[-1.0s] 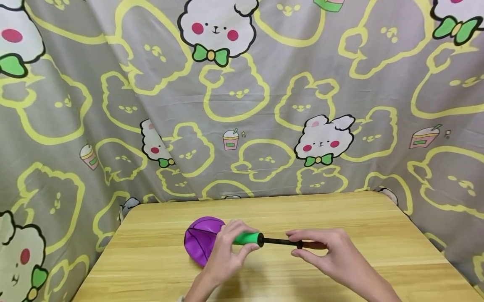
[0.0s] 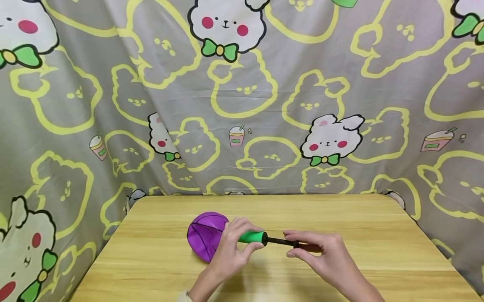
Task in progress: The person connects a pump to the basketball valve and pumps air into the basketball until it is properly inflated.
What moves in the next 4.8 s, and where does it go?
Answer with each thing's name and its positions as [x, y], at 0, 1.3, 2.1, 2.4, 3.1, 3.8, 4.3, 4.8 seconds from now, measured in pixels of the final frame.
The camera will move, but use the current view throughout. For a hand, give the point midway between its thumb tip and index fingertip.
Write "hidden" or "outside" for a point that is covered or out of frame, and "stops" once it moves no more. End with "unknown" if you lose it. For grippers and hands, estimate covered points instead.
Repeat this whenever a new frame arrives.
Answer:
right hand: [287, 247] [285, 253] [311, 246] [306, 244] [278, 243] [278, 244] [299, 246] [314, 246]

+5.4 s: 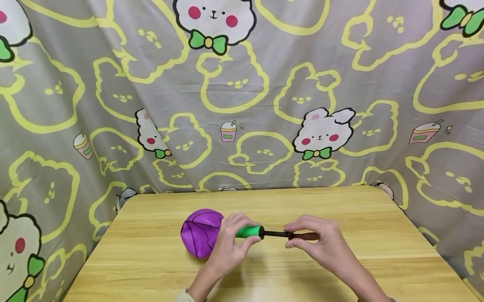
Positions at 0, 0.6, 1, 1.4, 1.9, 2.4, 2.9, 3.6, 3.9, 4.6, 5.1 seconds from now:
green and black hand pump: [259, 232] [258, 234] [256, 233] [254, 230] [249, 227] [250, 228] [252, 230] [254, 231] [255, 232] [248, 227] [248, 228]
left hand: [262, 235] [262, 237] [260, 236] [256, 233] [249, 229] [252, 230] [256, 233] [258, 235] [257, 234] [249, 229] [250, 230]
right hand: [286, 241] [267, 241] [267, 241] [279, 240] [297, 236] [288, 236] [274, 237] [263, 238] [267, 239] [293, 232] [287, 234]

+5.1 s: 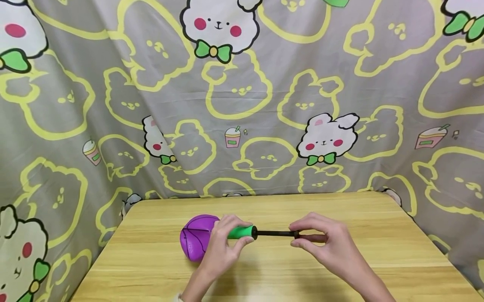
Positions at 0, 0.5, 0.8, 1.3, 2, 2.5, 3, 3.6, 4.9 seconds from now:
green and black hand pump: [253, 232] [257, 236] [258, 238] [260, 239] [257, 236] [253, 232] [253, 233] [256, 237] [257, 238]
left hand: [254, 235] [260, 239] [261, 240] [263, 242] [259, 239] [254, 234] [254, 236] [259, 240] [259, 241]
right hand: [292, 239] [277, 243] [271, 245] [267, 245] [284, 245] [300, 243] [291, 243] [275, 244] [278, 248]

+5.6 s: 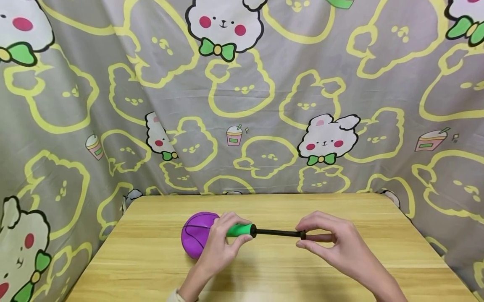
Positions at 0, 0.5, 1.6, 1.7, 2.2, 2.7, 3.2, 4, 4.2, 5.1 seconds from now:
left hand: [253, 233] [256, 236] [261, 242] [261, 241] [261, 240] [253, 234] [253, 234] [258, 238] stops
right hand: [299, 241] [289, 241] [266, 244] [265, 244] [272, 245] [289, 240] [296, 240] [274, 242] [270, 242] [276, 245]

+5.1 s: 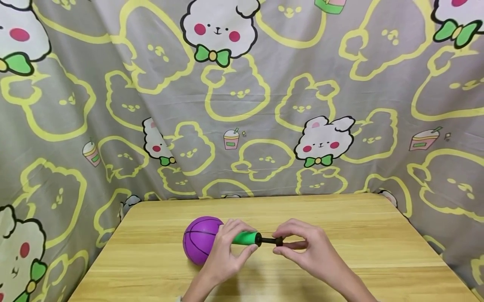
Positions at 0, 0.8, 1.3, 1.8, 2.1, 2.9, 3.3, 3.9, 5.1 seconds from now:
right hand: [274, 247] [298, 245] [284, 246] [273, 249] [267, 251] [279, 251] [297, 246] [288, 244] [266, 250]

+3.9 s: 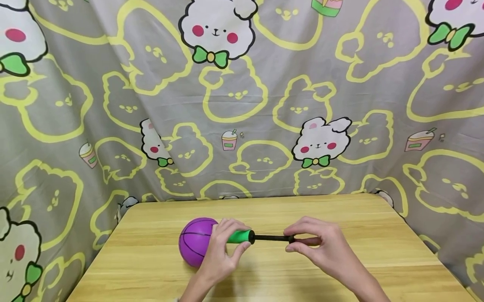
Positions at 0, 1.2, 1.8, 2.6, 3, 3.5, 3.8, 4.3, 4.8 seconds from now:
right hand: [286, 244] [264, 250] [286, 246] [284, 246] [271, 246] [262, 246] [263, 247] [281, 246] [292, 242]

